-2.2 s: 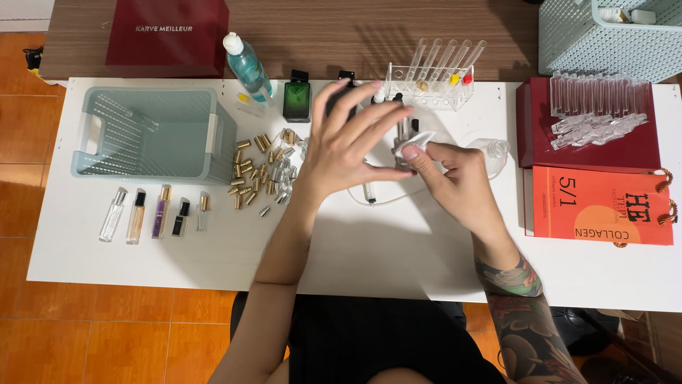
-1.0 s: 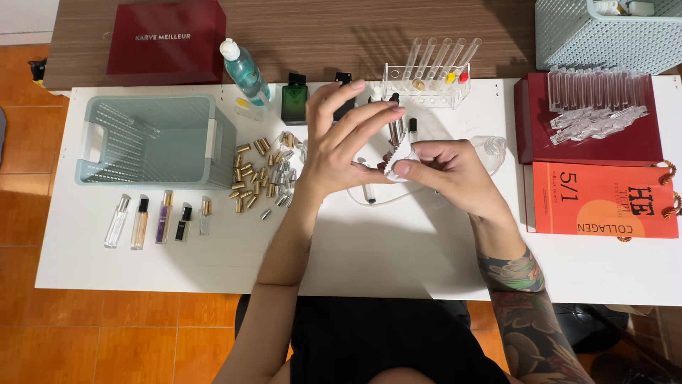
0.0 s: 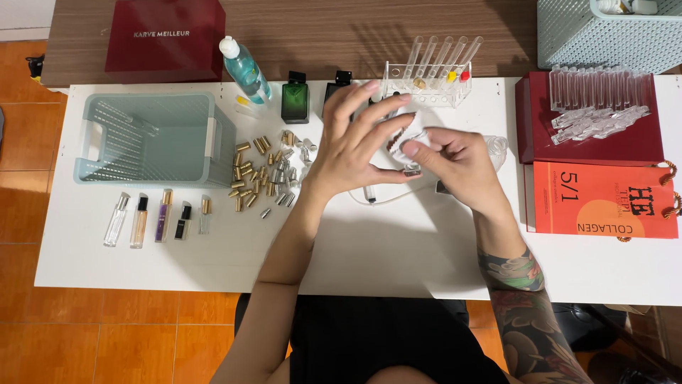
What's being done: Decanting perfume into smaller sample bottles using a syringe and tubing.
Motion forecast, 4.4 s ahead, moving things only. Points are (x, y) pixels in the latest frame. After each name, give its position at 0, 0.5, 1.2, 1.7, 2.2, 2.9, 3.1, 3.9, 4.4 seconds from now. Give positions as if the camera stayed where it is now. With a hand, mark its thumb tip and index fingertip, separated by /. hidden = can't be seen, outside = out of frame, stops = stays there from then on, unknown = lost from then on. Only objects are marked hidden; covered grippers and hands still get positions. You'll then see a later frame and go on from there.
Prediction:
small clear glass sample bottle: (410, 150) (405, 156) (404, 157) (405, 158) (402, 154) (396, 139) (403, 131) (329, 144) (108, 131)
white cleaning cloth: (408, 146) (402, 153) (402, 156) (400, 156) (400, 157) (398, 163) (407, 151) (505, 115) (530, 120)
left hand: (419, 171)/(407, 119) (413, 180)/(410, 124) (412, 183)/(413, 128) (409, 189)/(411, 128) (407, 186)/(407, 121) (395, 167)/(393, 110) (409, 184)/(391, 111) (263, 130)/(259, 115) (112, 108)/(101, 106)
right hand: (411, 150)/(407, 154) (406, 161)/(418, 172) (407, 159)/(405, 162) (406, 162)/(422, 174) (404, 165)/(404, 172) (402, 172)/(395, 161) (408, 159)/(400, 149) (505, 123)/(489, 133) (553, 133)/(523, 119)

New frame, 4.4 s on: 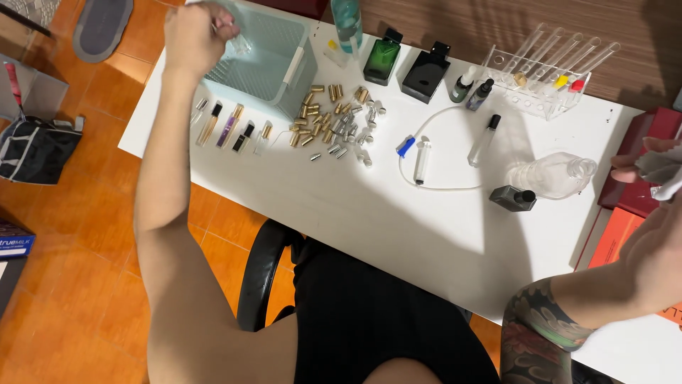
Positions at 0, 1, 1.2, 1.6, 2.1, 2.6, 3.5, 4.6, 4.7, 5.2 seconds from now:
small clear glass sample bottle: (239, 43) (253, 48) (272, 52) stops
white cleaning cloth: (663, 171) outside outside outside outside (604, 229) (577, 227) stops
plastic syringe with white plunger: (422, 161) (422, 161) (422, 161) (422, 161) (422, 161) (422, 161) (422, 161) hidden hidden (489, 134)
thin clear tubing with blue connector: (406, 146) (406, 146) (406, 146) (406, 146) (406, 146) (406, 146) (406, 146) (481, 177) stops
left hand: (234, 30)/(226, 26) (253, 43)/(238, 33) (245, 28)/(232, 23) (459, 193)/(460, 179) (403, 207)/(404, 195) (466, 119)/(463, 110) (460, 122)/(475, 114) (461, 170)/(453, 164) (458, 171)/(449, 165) (455, 172)/(449, 164)
right hand: outside/(652, 167) outside/(651, 165) outside/(665, 172) outside/(669, 207) outside/(679, 203) (599, 231)/(611, 232) (568, 241)/(582, 235) (447, 170)/(454, 160) (442, 170)/(448, 159) (485, 145)/(495, 117)

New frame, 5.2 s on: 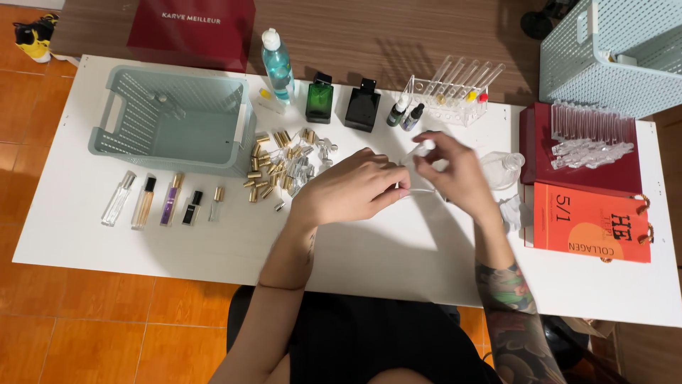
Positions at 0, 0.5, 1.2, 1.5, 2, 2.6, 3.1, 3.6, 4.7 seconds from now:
plastic syringe with white plunger: (417, 153) (522, 167) (514, 169) (503, 170) (499, 169) (498, 170) (493, 176) stops
thin clear tubing with blue connector: (420, 191) (425, 189) (440, 176) (412, 184) (431, 178) (432, 176) (434, 184) stops
left hand: (404, 194)/(396, 188) (419, 178)/(420, 173) (438, 160)/(437, 153) (434, 153)/(435, 145) (434, 156)/(437, 148) (435, 156)/(439, 147) (429, 155)/(437, 156) (413, 157)/(431, 161) (439, 161)/(442, 154)
right hand: (414, 162)/(415, 137) (520, 173)/(540, 170) (485, 179)/(495, 160) (477, 178)/(485, 161) (473, 178)/(481, 161) (473, 177)/(480, 163) (469, 181)/(476, 168) (467, 183)/(473, 170) (472, 183)/(480, 167)

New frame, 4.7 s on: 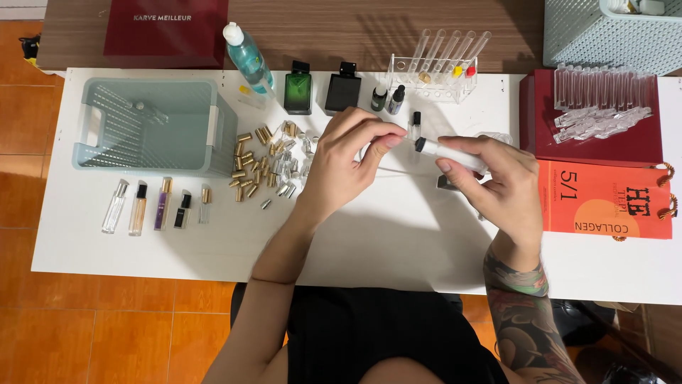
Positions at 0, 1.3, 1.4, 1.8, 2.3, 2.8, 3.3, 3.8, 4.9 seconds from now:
plastic syringe with white plunger: (453, 156) (442, 165) (442, 165) (443, 166) (571, 156) (575, 158) (596, 152) (615, 148) (611, 150)
thin clear tubing with blue connector: (390, 169) (399, 154) (398, 155) (400, 158) (438, 140) (439, 137) (446, 134) stops
left hand: (399, 139)/(399, 133) (378, 145)/(389, 144) (378, 145)/(389, 144) (378, 145)/(392, 144) (408, 150)/(407, 152) (415, 149)/(419, 167) (418, 151)/(425, 164) (417, 162)/(436, 148) (415, 165)/(434, 125)
right hand: (441, 161)/(449, 143) (428, 172)/(443, 152) (429, 173)/(442, 153) (431, 175)/(441, 154) (553, 154)/(567, 142) (560, 155)/(577, 145) (589, 153)/(599, 140) (609, 147)/(615, 139) (601, 153)/(610, 144)

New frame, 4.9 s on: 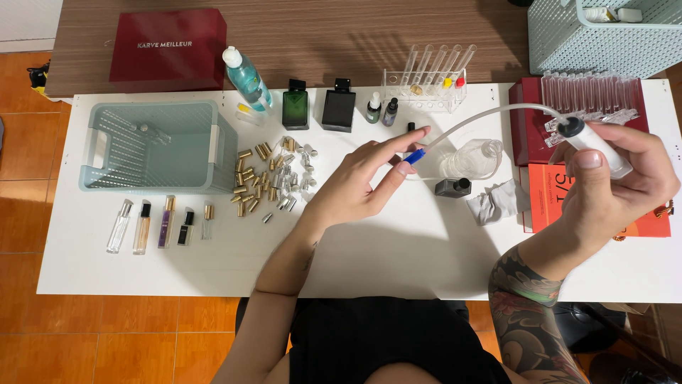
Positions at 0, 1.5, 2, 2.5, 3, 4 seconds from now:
plastic syringe with white plunger: (595, 147) (424, 158) (398, 164) (392, 164) (391, 170) (471, 158)
thin clear tubing with blue connector: (438, 140) (341, 133) (333, 120) (327, 123) (327, 123) (371, 136)
left hand: (410, 170)/(425, 131) (400, 140)/(430, 141) (372, 128)/(397, 144) (359, 122)/(384, 139) (355, 121)/(380, 138) (397, 129)/(442, 137)
right hand: (585, 151)/(594, 142) (434, 175)/(437, 178) (405, 189)/(410, 188) (401, 202)/(411, 209) (403, 212)/(412, 217) (446, 166)/(439, 140)

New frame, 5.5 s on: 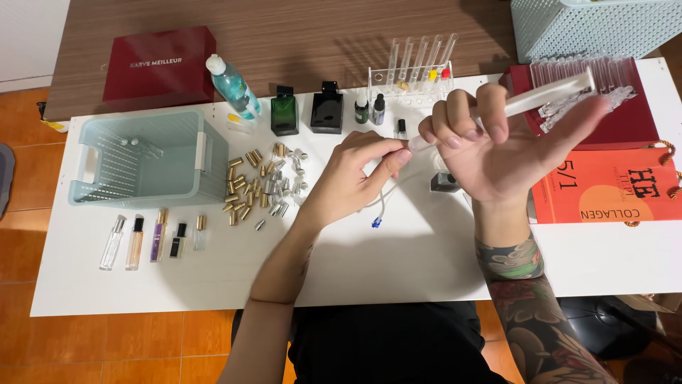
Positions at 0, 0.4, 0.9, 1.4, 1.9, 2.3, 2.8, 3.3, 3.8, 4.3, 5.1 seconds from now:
white cleaning cloth: (496, 197) (496, 197) (496, 197) (496, 197) (496, 197) (496, 197) (496, 197) (496, 197) (496, 197) (508, 150) (527, 174)
plastic syringe with white plunger: (503, 111) (500, 114) (484, 114) (481, 121) (483, 123) (483, 126) (522, 131) (635, 135) (497, 186) (518, 177) (539, 206)
thin clear tubing with blue connector: (383, 206) (376, 203) (376, 204) (375, 206) (375, 209) (380, 209) (376, 215) (378, 188) (387, 182) (394, 179) (366, 176)
left hand: (406, 158)/(407, 152) (408, 156)/(405, 146) (406, 154)/(402, 148) (406, 156)/(407, 150) (409, 161)/(410, 154) (410, 161)/(412, 160) (408, 169)/(410, 175) (384, 135)/(392, 140) (380, 121)/(384, 128) (397, 118)/(400, 124) (384, 118)/(393, 121)
right hand: (593, 109)/(498, 146) (610, 97)/(516, 141) (570, 77)/(510, 132) (556, 82)/(511, 137) (565, 85)/(511, 143) (562, 88)/(508, 145) (605, 99)/(536, 153) (585, 126)/(584, 124) (510, 196)/(498, 168) (501, 166)/(510, 152) (522, 190)/(534, 187)

